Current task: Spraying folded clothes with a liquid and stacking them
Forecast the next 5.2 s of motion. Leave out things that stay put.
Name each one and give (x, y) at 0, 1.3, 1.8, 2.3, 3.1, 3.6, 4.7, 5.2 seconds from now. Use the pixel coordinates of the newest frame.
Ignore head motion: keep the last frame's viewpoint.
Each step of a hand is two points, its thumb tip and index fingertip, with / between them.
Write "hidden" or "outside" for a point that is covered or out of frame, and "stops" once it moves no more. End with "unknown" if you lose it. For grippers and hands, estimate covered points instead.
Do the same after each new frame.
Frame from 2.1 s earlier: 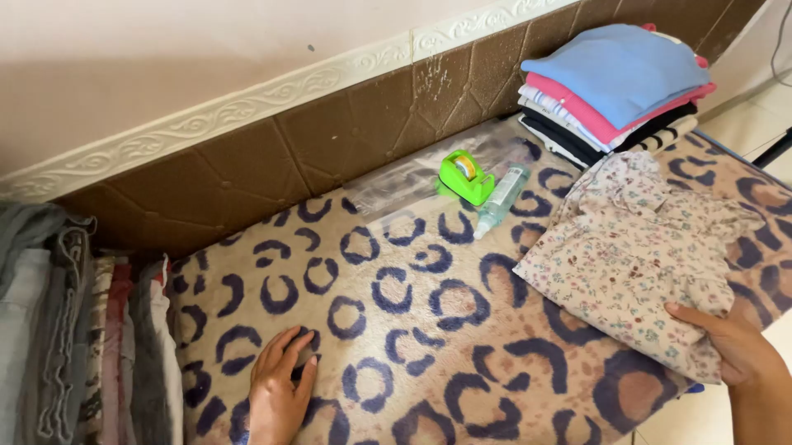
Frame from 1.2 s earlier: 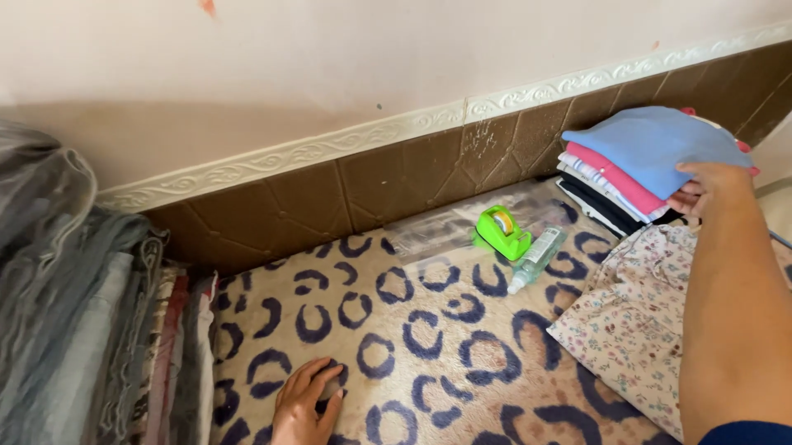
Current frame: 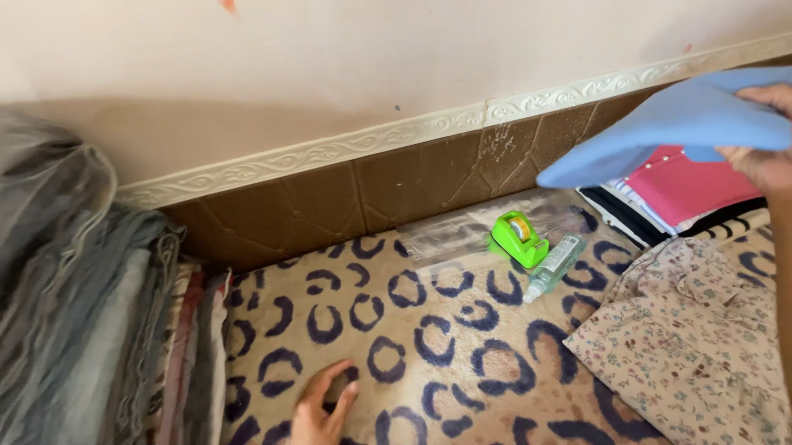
folded light blue top: (678, 124) (406, 438) outside (399, 439) stops
small turquoise spray bottle: (554, 266) (554, 266) (554, 266) (566, 276) (528, 367) outside (564, 315) (576, 287)
left hand: (352, 385)/(348, 363) outside/(310, 430) (321, 381)/(305, 351) (344, 391)/(316, 356) (306, 389)/(288, 361) (307, 388)/(291, 362) (303, 392)/(287, 364) (286, 395)/(271, 369)
right hand: (742, 96)/(751, 88) (491, 444)/(485, 402) (456, 355)/(462, 344) (567, 299)/(557, 263) (540, 354)/(537, 282) outside/(473, 428) (541, 307)/(582, 252) (706, 287)/(758, 251)

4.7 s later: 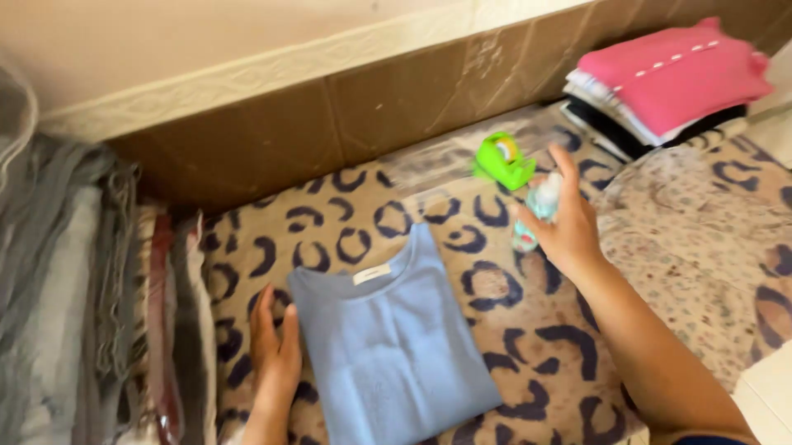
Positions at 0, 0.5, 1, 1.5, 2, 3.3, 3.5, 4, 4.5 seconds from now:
folded floral blouse: (687, 253) (687, 253) (668, 264) (687, 259) (593, 342) (393, 320) (395, 327) (391, 338) (391, 338)
small turquoise spray bottle: (537, 213) (549, 184) (549, 184) (549, 184) (549, 184) (549, 184) (549, 184) (549, 184) (548, 237)
left hand: (288, 311)/(269, 288) (271, 313)/(253, 293) (552, 273)/(523, 271) (606, 271)/(581, 254) (526, 417)/(521, 363) (329, 328)/(297, 297) (321, 331)/(276, 305) (341, 345)/(303, 311) (259, 309)/(237, 291)
right hand: (516, 207)/(555, 149) (667, 177)/(716, 138) (705, 232)/(730, 238) (711, 233)/(732, 214) (637, 307)/(666, 294) (436, 286)/(441, 241) (463, 311)/(463, 257) (540, 202)/(602, 154) (528, 202)/(548, 157)

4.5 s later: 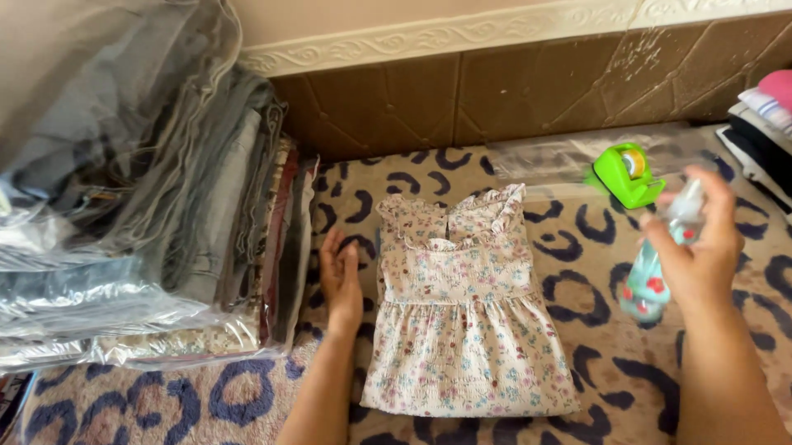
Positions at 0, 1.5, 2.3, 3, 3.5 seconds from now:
folded floral blouse: (463, 307) (463, 307) (463, 307) (460, 312) (451, 287)
small turquoise spray bottle: (658, 260) (712, 203) (705, 196) stops
left hand: (350, 247)/(336, 228) (341, 250)/(343, 238) (382, 312)/(346, 269) (396, 267)/(383, 287) (400, 242)/(358, 213)
right hand: (645, 217)/(688, 173) (745, 183)/(736, 203) (560, 334)/(571, 276) (500, 259)/(516, 261) (497, 248)/(532, 214)

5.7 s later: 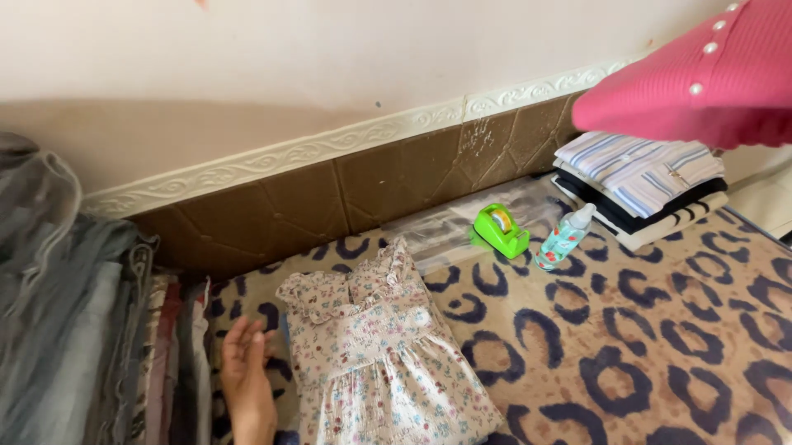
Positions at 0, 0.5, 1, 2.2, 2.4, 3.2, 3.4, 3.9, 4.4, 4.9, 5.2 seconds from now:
folded pink buttoned cardigan: hidden (523, 314) (386, 338) (388, 356) (389, 365) (391, 364) (390, 363) (388, 363) (387, 353) (390, 357) (382, 368)
left hand: (258, 337)/(252, 319) (364, 344)/(410, 306) (327, 390)/(301, 338) (328, 378)/(308, 364) (331, 419)/(325, 428) outside outside (309, 361)/(310, 409) (297, 334)/(297, 352) (292, 334)/(281, 330) (309, 433)/(300, 402)

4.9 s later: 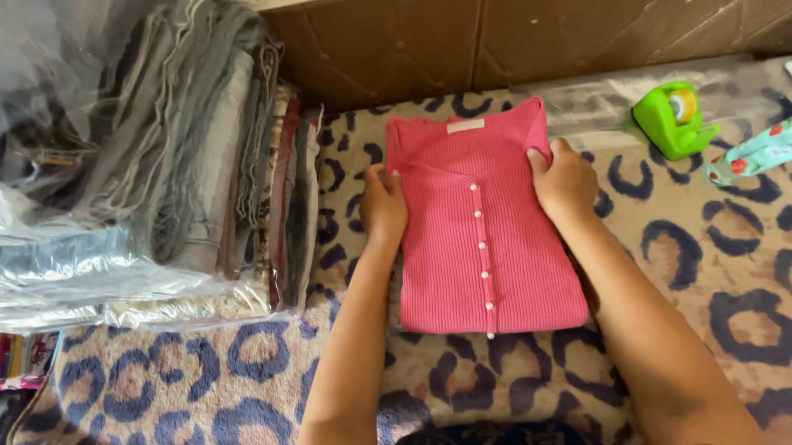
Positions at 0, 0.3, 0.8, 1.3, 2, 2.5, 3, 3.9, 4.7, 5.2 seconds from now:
small turquoise spray bottle: (752, 155) (752, 155) (752, 155) (752, 155) (752, 155) (757, 153) (695, 254) (622, 266) (791, 158) (791, 158)
left hand: (394, 177)/(384, 172) (399, 262)/(394, 237) (405, 286)/(383, 250) (406, 248)/(414, 227) (456, 221)/(420, 189) (510, 310)/(470, 215) (347, 229)/(350, 214) (338, 234)/(345, 219) (337, 238)/(341, 225) (334, 238)/(337, 229)
right hand: (530, 155)/(551, 158) (566, 279)/(581, 300) (577, 307)/(581, 318) (565, 241)/(580, 264) (501, 222)/(525, 172) (760, 125)/(791, 123) (638, 250)/(667, 177) (584, 254)/(602, 201) outside outside

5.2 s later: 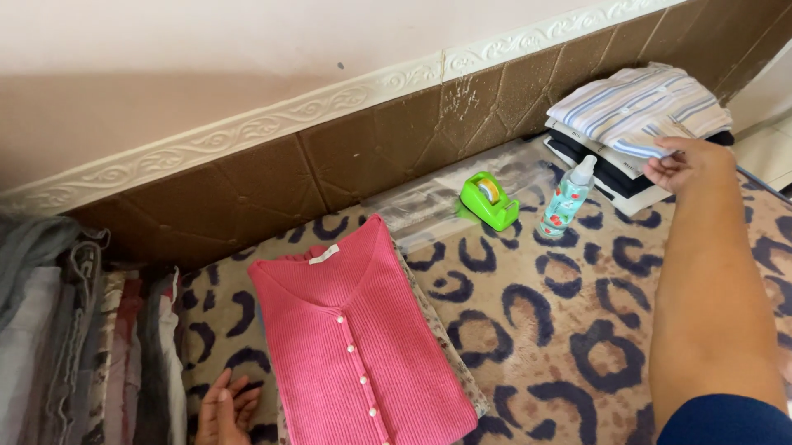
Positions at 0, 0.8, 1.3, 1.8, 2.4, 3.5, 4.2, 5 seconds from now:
small turquoise spray bottle: (567, 199) (567, 199) (567, 199) (567, 199) (567, 199) (567, 199) (567, 199) (570, 216)
folded striped shirt: (637, 109) (631, 98) (589, 131) (481, 218) (349, 325) (366, 342) (362, 349) (362, 349)
left hand: (222, 387)/(226, 374) (217, 400)/(218, 381) (218, 380)/(221, 358) (224, 293)/(307, 250) (279, 424)/(238, 358) (282, 398)/(243, 357) (351, 313)/(321, 283) (291, 397)/(250, 361)
right hand: (654, 140)/(661, 150) (674, 92)/(674, 85) unknown

